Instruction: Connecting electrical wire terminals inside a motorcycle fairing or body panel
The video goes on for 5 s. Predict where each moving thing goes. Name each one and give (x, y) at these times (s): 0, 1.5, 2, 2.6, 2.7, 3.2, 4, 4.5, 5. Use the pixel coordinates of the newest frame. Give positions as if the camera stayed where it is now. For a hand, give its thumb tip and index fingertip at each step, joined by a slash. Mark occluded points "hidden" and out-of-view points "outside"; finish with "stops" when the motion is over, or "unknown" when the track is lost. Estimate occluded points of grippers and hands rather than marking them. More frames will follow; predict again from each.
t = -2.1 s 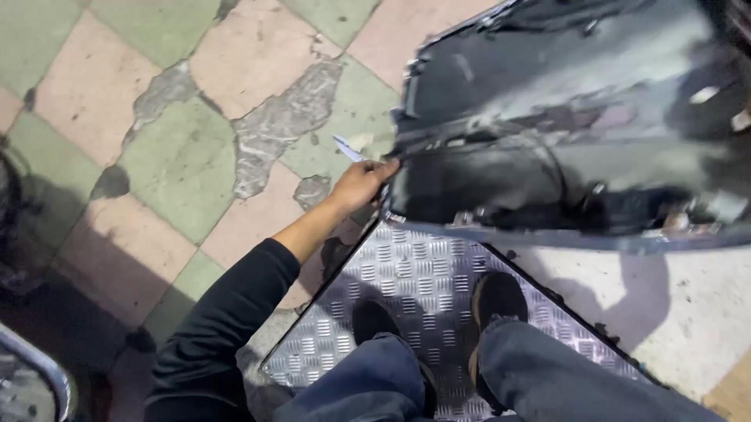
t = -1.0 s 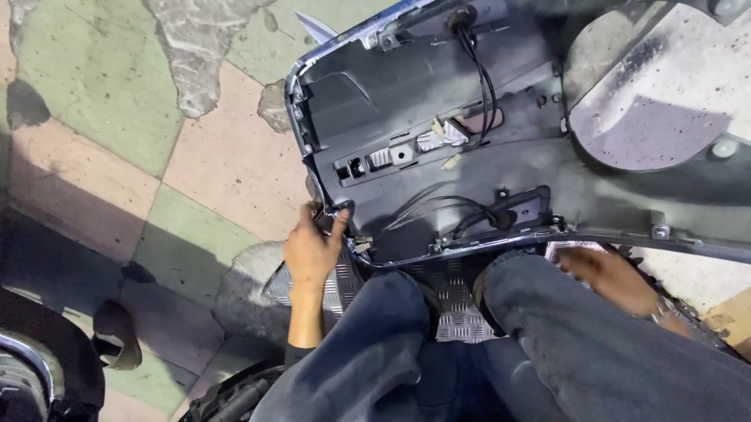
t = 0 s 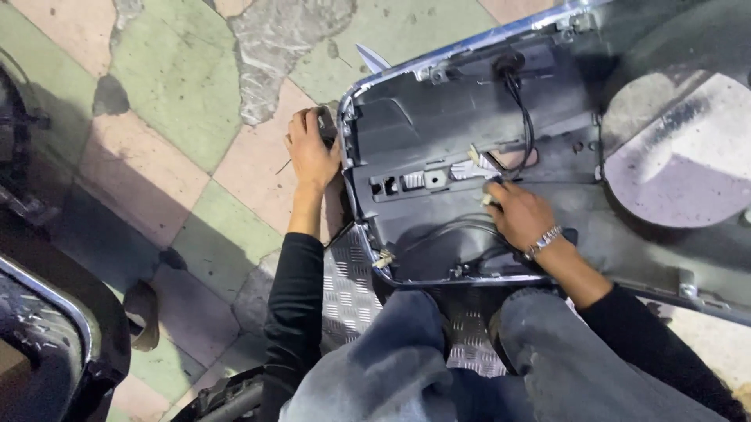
thin hooked metal rod: (285, 165) (412, 187) (431, 194) (437, 205) (444, 215) (473, 259) (475, 267) (398, 244) (398, 196)
black wire with white connector: (488, 199) (565, 178) (550, 183) (585, 187) (582, 189) hidden hidden hidden hidden
black wire with white connector: (474, 155) (474, 155) (474, 155) (474, 155) (474, 155) (474, 155) (453, 205) (490, 188) (476, 189)
left hand: (342, 134)/(319, 110) (438, 200)/(435, 190) (456, 197)/(458, 195) (472, 182)/(475, 176) (480, 192)/(480, 186) (487, 206)/(475, 217) (491, 227)/(480, 237) (431, 222)/(432, 210) (415, 193)/(424, 191)
right hand: (489, 211)/(488, 195) (545, 191)/(531, 178) (552, 195)/(533, 185) (597, 194)/(584, 194) (593, 195)/(584, 197) (535, 199)/(525, 174) (477, 197)/(462, 179) (494, 206)/(480, 198) (489, 211)/(479, 195)

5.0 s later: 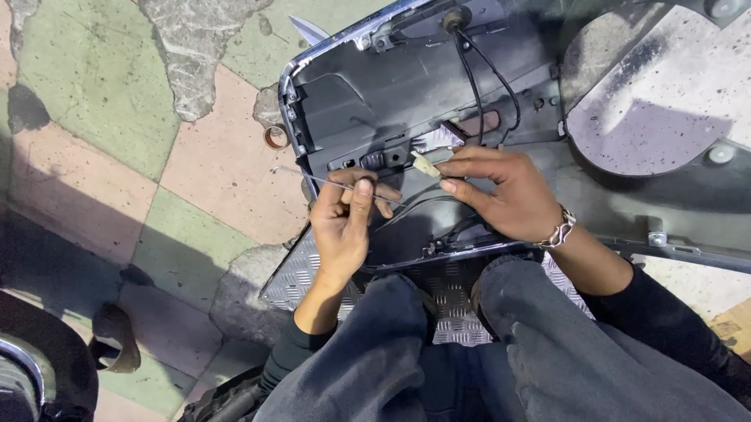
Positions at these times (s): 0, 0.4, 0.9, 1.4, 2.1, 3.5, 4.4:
thin hooked metal rod: (346, 186) (385, 157) (404, 182) (359, 282) (400, 280) hidden (384, 273)
black wire with white connector: (426, 166) (429, 172) (433, 177) (442, 207) (436, 206) (420, 211) (405, 209)
left hand: (363, 181)/(374, 176) (411, 166)/(419, 162) (437, 179)/(431, 178) (419, 249)/(429, 237) (441, 237)/(441, 235) (417, 218)/(425, 217) (432, 236)/(433, 229)
right hand: (446, 186)/(433, 171) (446, 182)/(434, 181) (439, 195)/(432, 177) (448, 211)/(434, 198) (448, 211)/(435, 199) (444, 217)/(433, 194) (440, 216)/(441, 200)

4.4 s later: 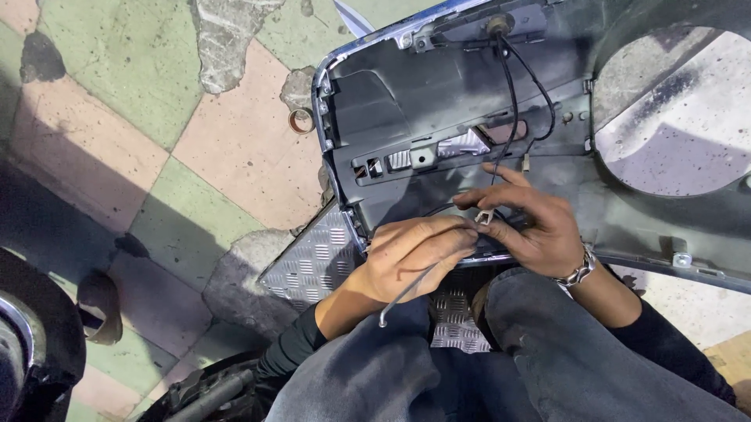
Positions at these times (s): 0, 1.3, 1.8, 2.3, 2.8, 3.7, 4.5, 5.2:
thin hooked metal rod: (420, 275) (395, 155) (403, 216) (403, 216) (414, 207) (418, 241) (445, 271) (399, 193)
black wire with white connector: (483, 217) (474, 194) (476, 197) (474, 199) (475, 199) (480, 195) (483, 196) (473, 192)
left hand: (474, 242)/(478, 236) (422, 176)/(448, 179) (451, 214)/(453, 202) (454, 209)/(455, 200) (463, 205)/(465, 199) (475, 207)/(480, 206) (472, 224)/(484, 218) (434, 181)/(454, 175)
right hand: (475, 221)/(478, 205) (478, 195)/(479, 186) (486, 189)/(481, 187) (482, 192)/(479, 188) (487, 192)/(480, 191) (487, 194)/(487, 188) (491, 190)/(485, 183) (477, 193)/(480, 183)

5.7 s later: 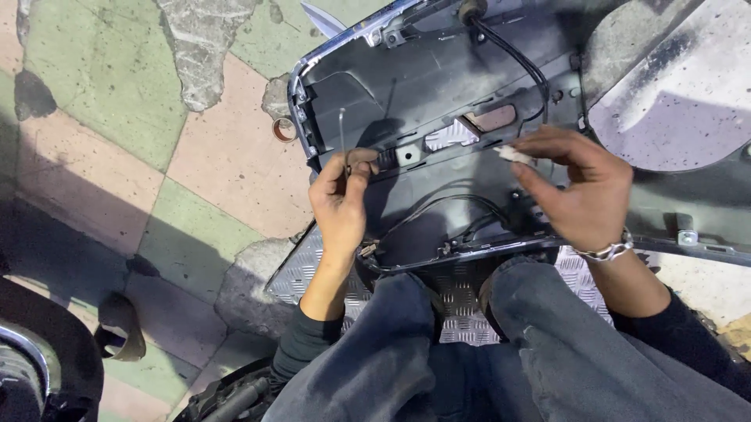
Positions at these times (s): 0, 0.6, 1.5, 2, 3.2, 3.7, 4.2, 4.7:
dark motorcycle fairing panel: (512, 117) (512, 117) (512, 117) (464, 105) (494, 86) stops
thin hooked metal rod: (344, 152) (444, 156) hidden hidden (269, 92) (429, 180) (413, 165) (419, 174)
black wire with white connector: (512, 155) (482, 178) (471, 123) stops
left hand: (363, 174)/(374, 156) (469, 180)/(471, 164) (253, 131)/(253, 126) (278, 161)/(264, 153) (272, 122)/(257, 120) (424, 198)/(424, 179) (415, 190)/(411, 161) (419, 194)/(411, 165)
right hand: (511, 168)/(523, 150) (486, 196)/(495, 170) (451, 196)/(446, 173) (442, 190)/(443, 174) (436, 196)/(437, 179) (443, 205)/(440, 202) (447, 186)/(444, 191) (445, 191)/(442, 194)

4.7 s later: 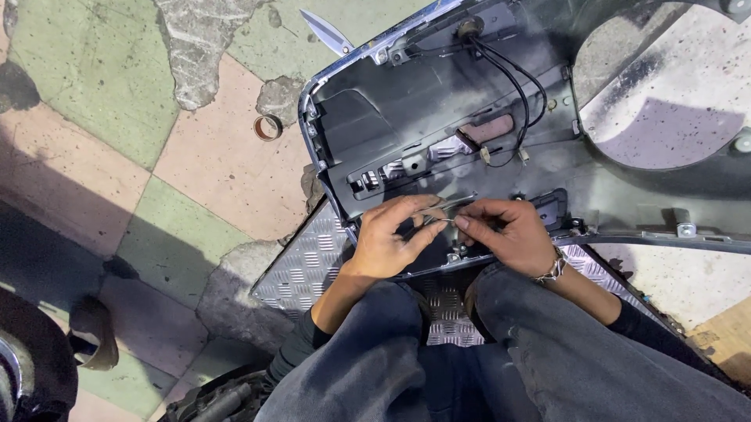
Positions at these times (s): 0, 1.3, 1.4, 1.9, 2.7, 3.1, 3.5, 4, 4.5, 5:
thin hooked metal rod: (444, 205) (442, 214) (444, 215) (449, 216) (450, 224) (451, 223) (447, 220) (439, 193) (456, 201) (471, 203)
left hand: (441, 223)/(438, 197) (439, 224)/(435, 209) (440, 221)/(436, 207) (441, 215)/(440, 205) (436, 213)/(440, 205) (439, 216)/(440, 207) (441, 218)/(442, 209) (430, 204)/(431, 187) (441, 212)/(442, 192) (441, 212)/(448, 195)
right hand: (462, 219)/(458, 222) (457, 228)/(459, 225) (456, 227)/(459, 223) (449, 225)/(458, 224) (454, 221)/(461, 222) (451, 222)/(460, 224) (452, 221)/(459, 222) (462, 191)/(463, 176) (473, 178)/(472, 165) (470, 174)/(470, 162)

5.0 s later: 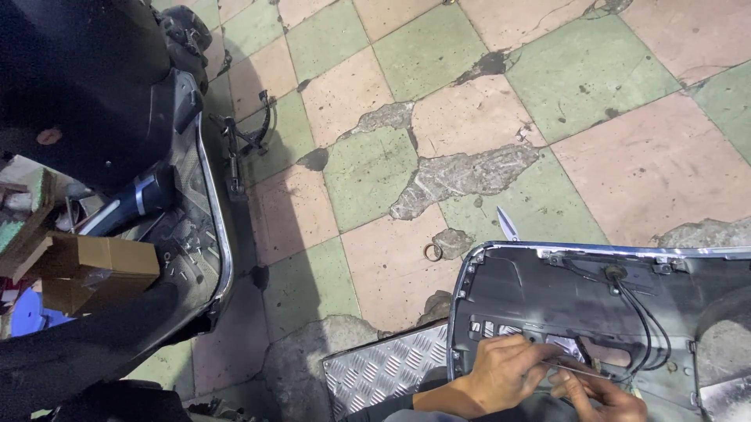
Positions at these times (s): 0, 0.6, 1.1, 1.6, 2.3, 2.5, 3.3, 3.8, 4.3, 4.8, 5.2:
thin hooked metal rod: (569, 369) (579, 375) (567, 360) (571, 370) (572, 372) (572, 374) (572, 370) (549, 367) (551, 371) (546, 297) (553, 312)
short thin wire piece: hidden hidden hidden hidden hidden hidden hidden hidden (559, 377) (619, 417) (623, 417)
left hand: (540, 364)/(555, 349) (548, 367)/(560, 352) (554, 364)/(555, 353) (552, 367)/(556, 359) (547, 371)/(556, 363) (546, 372)/(554, 362) (546, 369)/(555, 354) (539, 376)/(541, 364) (553, 376)/(553, 368) (560, 317)/(565, 308) (583, 377)/(595, 377)
right hand: (563, 382)/(566, 373) (571, 379)/(573, 369) (570, 377)/(570, 372) (571, 386)/(574, 373) (570, 386)/(571, 373) (569, 389)/(571, 374) (561, 388)/(565, 378) (554, 399)/(558, 387) (563, 389)/(563, 385) (615, 421)/(615, 421) outside

